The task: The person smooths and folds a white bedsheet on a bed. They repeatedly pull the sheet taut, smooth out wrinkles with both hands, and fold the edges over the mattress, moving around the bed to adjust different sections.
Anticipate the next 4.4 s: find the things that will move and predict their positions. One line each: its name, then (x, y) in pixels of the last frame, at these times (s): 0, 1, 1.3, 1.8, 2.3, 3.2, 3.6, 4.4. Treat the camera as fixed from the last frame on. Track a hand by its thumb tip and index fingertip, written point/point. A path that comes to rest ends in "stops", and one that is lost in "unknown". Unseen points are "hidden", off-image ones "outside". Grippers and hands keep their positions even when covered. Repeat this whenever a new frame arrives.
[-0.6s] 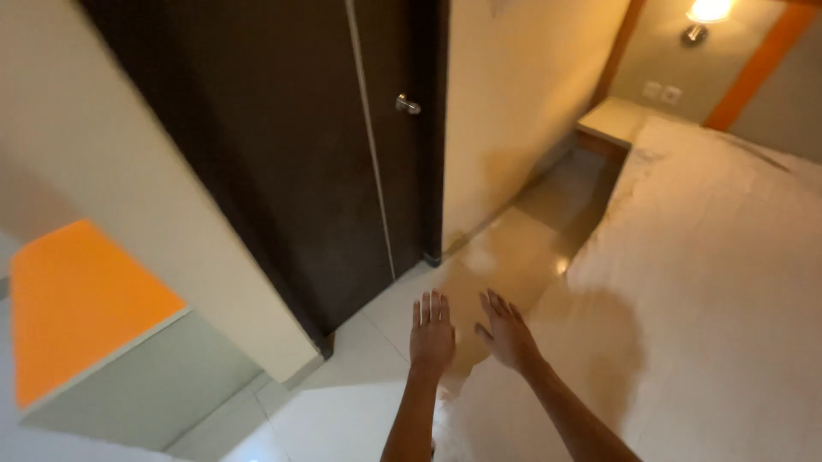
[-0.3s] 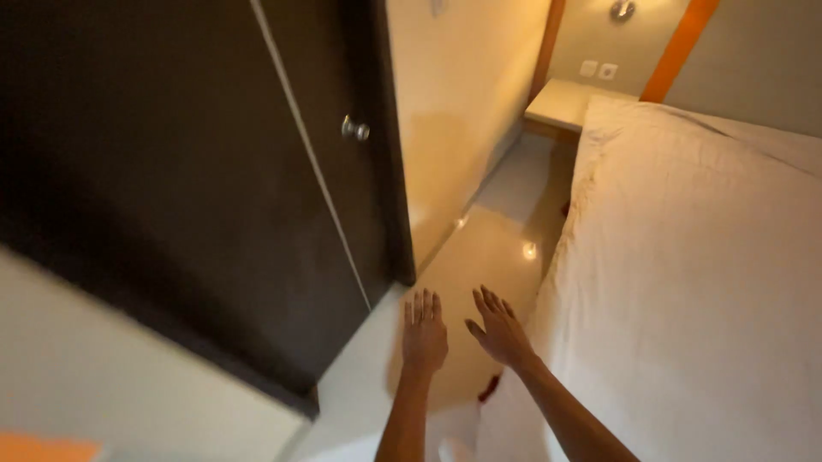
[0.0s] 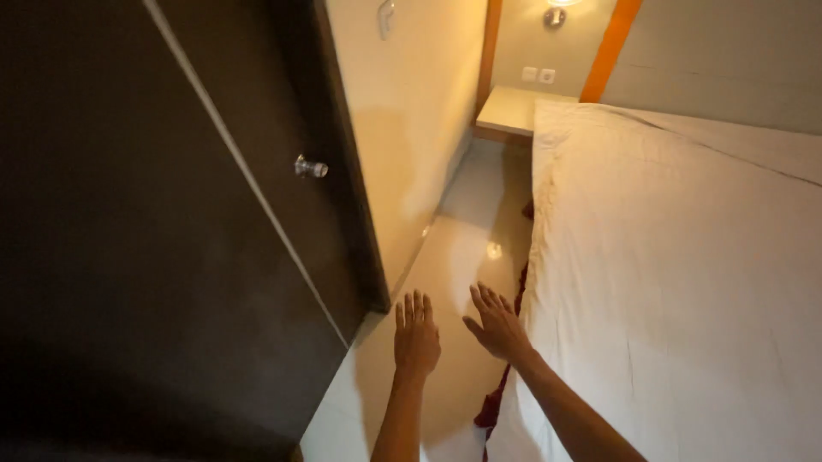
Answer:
white quilted bedsheet: (674, 282) (674, 282) (674, 282) (674, 282) (674, 282) (674, 282) (620, 150) (628, 157)
left hand: (434, 321)/(423, 291) (529, 187)/(529, 161) (541, 146)/(544, 124) (548, 105)/(556, 84) (571, 98)/(578, 81) (590, 129)/(595, 118) (592, 139)/(598, 114) (588, 137)/(598, 124)
right hand: (464, 312)/(473, 280) (549, 194)/(568, 174) (560, 152)/(578, 135) (554, 111)/(574, 101) (574, 97)/(594, 88) (606, 124)/(617, 116) (599, 132)/(613, 118) (621, 128)/(616, 121)

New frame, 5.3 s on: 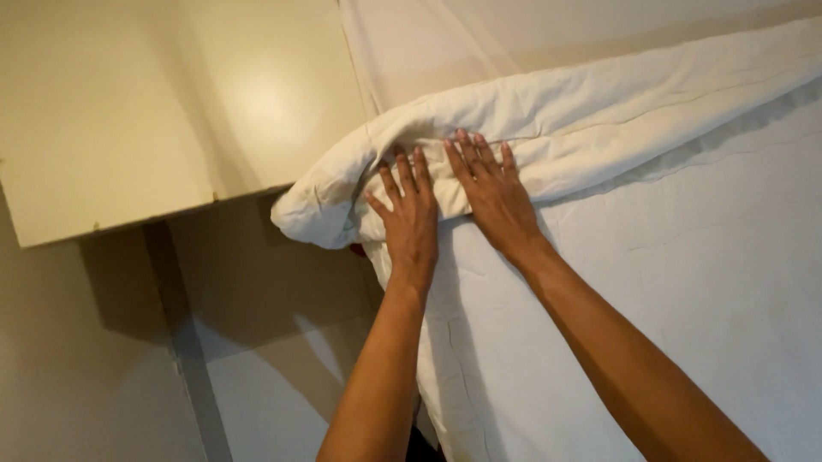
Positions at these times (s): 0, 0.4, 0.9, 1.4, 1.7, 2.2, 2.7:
white quilted bedsheet: (591, 257) (577, 248) (589, 263) (607, 241) (599, 197) (570, 185) (536, 240)
left hand: (416, 206)/(416, 151) (417, 219)/(417, 164) (418, 249)/(418, 190) (446, 198)/(430, 157) (447, 131)/(431, 98) (415, 103)/(418, 86) (374, 162)/(364, 119)
right hand: (478, 185)/(451, 140) (489, 209)/(448, 158) (496, 237)/(459, 185) (475, 213)/(485, 164) (475, 129)/(483, 84) (448, 94)/(446, 73) (390, 140)/(395, 104)

